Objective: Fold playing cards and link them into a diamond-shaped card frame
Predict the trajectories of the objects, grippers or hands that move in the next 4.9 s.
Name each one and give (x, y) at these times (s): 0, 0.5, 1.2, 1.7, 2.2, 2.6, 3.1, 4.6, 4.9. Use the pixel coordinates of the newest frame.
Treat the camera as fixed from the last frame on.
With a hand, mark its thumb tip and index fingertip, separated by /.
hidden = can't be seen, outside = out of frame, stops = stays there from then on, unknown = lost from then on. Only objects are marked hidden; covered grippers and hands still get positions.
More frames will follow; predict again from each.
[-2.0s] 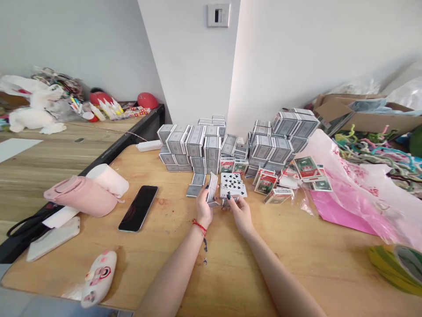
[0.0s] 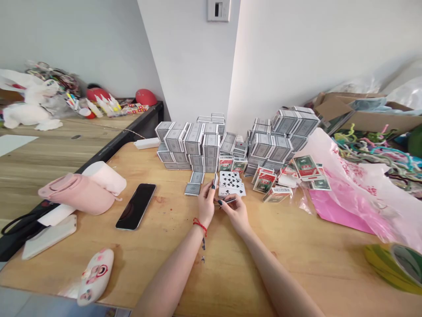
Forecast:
strip of linked folded playing cards: (216, 187) (216, 187) (216, 187) (216, 187) (215, 187) (216, 188) (216, 189) (222, 199) (226, 197)
right hand: (222, 202)/(225, 201) (220, 201)/(225, 200) (220, 203)/(225, 201) (219, 202)/(224, 201) (224, 200)/(222, 200) (222, 201)/(221, 202) (222, 203)/(220, 204) (231, 199)/(228, 198) (234, 197)/(230, 193)

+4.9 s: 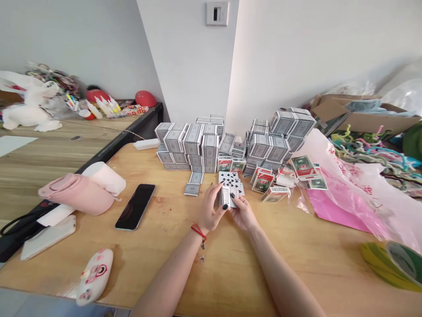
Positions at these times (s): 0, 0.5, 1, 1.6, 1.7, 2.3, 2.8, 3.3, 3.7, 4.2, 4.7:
left hand: (225, 204)/(224, 185) (223, 201)/(222, 185) (224, 205)/(222, 190) stops
right hand: (232, 196)/(229, 193) (232, 202)/(230, 191) (233, 204)/(232, 192) (233, 210)/(232, 195) (233, 210)/(232, 195) (233, 210)/(233, 195) (235, 208)/(233, 193) (235, 208)/(233, 193) (235, 208)/(233, 193) (233, 207)/(233, 192) (234, 197)/(232, 194)

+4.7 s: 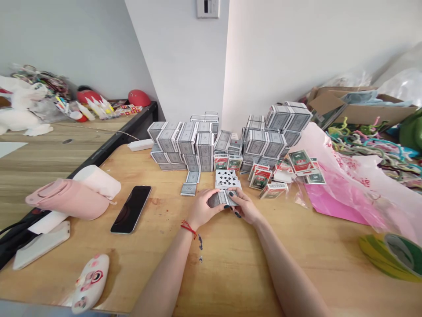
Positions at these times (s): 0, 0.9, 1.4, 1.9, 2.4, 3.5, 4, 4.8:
left hand: (225, 205)/(221, 192) (228, 210)/(224, 196) (223, 208)/(222, 193) (222, 212)/(222, 196) (222, 213)/(223, 197) (225, 214)/(225, 197) stops

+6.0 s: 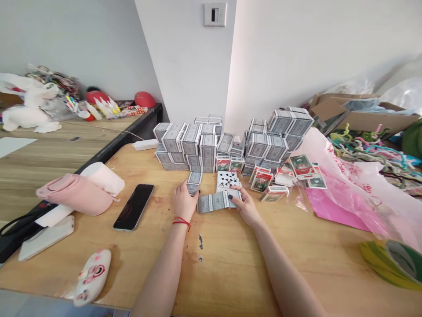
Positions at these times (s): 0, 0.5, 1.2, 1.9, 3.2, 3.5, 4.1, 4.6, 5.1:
strip of linked folded playing cards: (216, 202) (224, 201) (222, 194) (209, 186) (194, 204) (194, 205) (196, 205) stops
black-suit playing card: (228, 180) (228, 180) (228, 180) (228, 186) (227, 191) (225, 192) (223, 193) (223, 195) (225, 196)
left hand: (197, 192)/(189, 180) (227, 207)/(227, 191) (224, 203)/(219, 186) (210, 190)/(208, 181) (200, 187)/(200, 191) (199, 186)/(199, 189) (203, 186)/(201, 194) (204, 186)/(201, 196) unknown
right hand: (232, 196)/(232, 188) (233, 195)/(229, 192) (234, 196)/(231, 182) (234, 191)/(241, 181) (235, 193)/(235, 194) (233, 195)/(232, 196) (232, 197)/(232, 195) (232, 198)/(231, 199) (235, 198)/(234, 201)

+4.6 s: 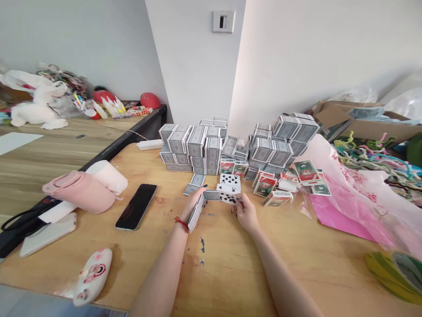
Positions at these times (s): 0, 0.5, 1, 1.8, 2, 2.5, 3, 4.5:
strip of linked folded playing cards: (199, 208) (201, 208) (204, 208) (208, 214) (210, 215) (213, 217) (215, 218) (222, 195)
right hand: (235, 201)/(234, 202) (238, 202)/(237, 205) (239, 202)/(238, 205) (236, 204)/(234, 206) (235, 205)/(233, 207) (235, 206)/(234, 208) (234, 206)/(234, 208) (244, 201)/(237, 191)

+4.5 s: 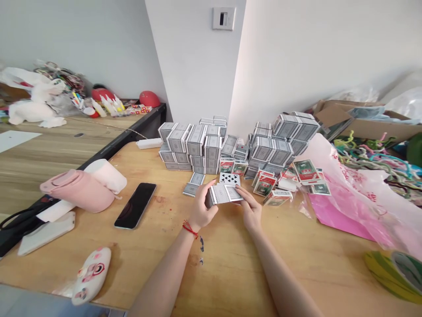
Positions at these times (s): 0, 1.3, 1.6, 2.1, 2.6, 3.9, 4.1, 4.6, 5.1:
strip of linked folded playing cards: (222, 195) (221, 219) (222, 219) (222, 220) (220, 221) stops
left hand: (214, 206)/(216, 183) (228, 212)/(232, 206) (229, 212)/(233, 209) (230, 209)/(232, 210) (229, 213)/(233, 207) stops
right hand: (243, 201)/(237, 190) (246, 192)/(244, 195) (246, 191)/(244, 193) (244, 193)/(242, 196) (242, 193)/(240, 195) (241, 193)/(238, 194) (241, 194)/(238, 196) (240, 195)/(237, 198) (239, 196)/(237, 200)

